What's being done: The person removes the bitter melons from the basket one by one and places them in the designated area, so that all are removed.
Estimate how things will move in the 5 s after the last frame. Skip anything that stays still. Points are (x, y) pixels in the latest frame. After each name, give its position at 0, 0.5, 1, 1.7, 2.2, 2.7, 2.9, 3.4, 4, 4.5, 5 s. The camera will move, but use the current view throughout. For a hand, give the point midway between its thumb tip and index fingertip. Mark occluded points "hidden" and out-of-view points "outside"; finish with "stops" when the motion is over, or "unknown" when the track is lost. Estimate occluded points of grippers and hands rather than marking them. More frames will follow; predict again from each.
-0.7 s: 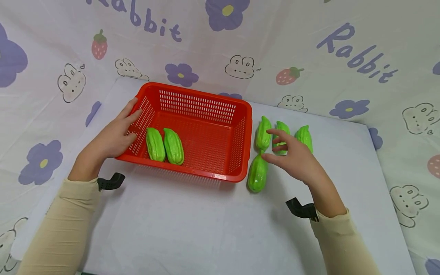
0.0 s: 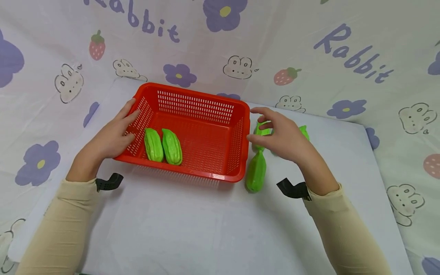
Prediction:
right hand: (250, 126) (241, 120) (230, 117) (222, 115) (215, 116) (212, 115) (210, 116) (204, 118) (197, 119) (193, 121) (189, 124)

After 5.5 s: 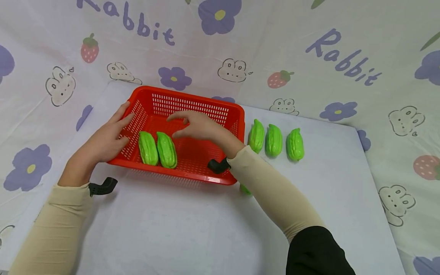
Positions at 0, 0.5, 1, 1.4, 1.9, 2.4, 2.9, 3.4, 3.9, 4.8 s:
green bitter melon: (167, 150) (167, 150) (167, 150) (167, 151) (166, 152) (167, 151) (170, 145) (178, 138) (187, 136) (202, 134)
right hand: (179, 130) (176, 136) (171, 142) (170, 144) (170, 146) (171, 145) (174, 139) (181, 133) (190, 131) (204, 128)

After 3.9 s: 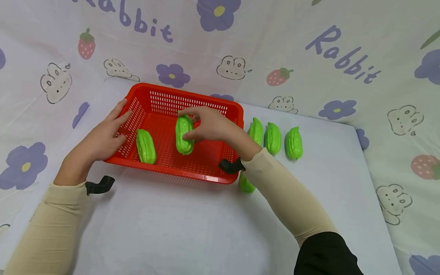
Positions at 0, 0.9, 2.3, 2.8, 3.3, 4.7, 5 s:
green bitter melon: (185, 134) (200, 132) (231, 135) (249, 142) (258, 144) (274, 169) (273, 176)
right hand: (188, 129) (202, 126) (232, 129) (249, 135) (259, 139) (271, 161) (270, 167)

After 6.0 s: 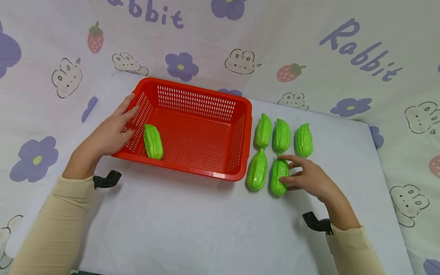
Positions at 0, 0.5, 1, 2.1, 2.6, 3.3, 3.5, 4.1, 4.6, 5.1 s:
right hand: (276, 167) (277, 167) (281, 162) (269, 131) (256, 123) (237, 121) (233, 120) (213, 117) (197, 117) (185, 119)

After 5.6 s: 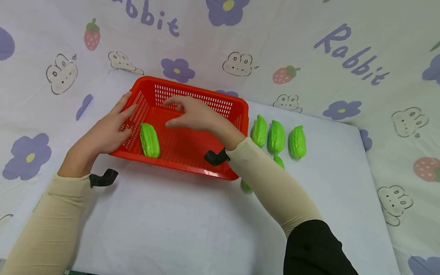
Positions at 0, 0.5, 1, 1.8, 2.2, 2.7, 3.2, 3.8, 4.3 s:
green bitter melon: (150, 141) (150, 141) (150, 141) (150, 142) (151, 142) (157, 139) (173, 130) (198, 129) (223, 133)
right hand: (173, 118) (168, 121) (161, 125) (157, 132) (157, 134) (163, 130) (178, 123) (200, 120) (225, 122)

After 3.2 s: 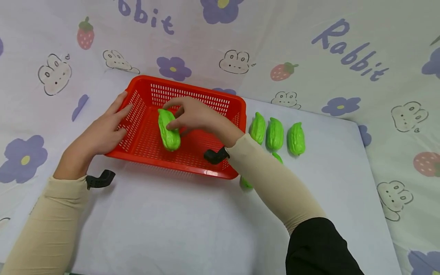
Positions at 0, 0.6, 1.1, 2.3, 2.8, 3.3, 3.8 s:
green bitter melon: (169, 130) (193, 128) (219, 132) (282, 147) (296, 154) (303, 161) (300, 171)
right hand: (174, 122) (196, 119) (221, 121) (282, 136) (295, 142) (300, 149) (297, 158)

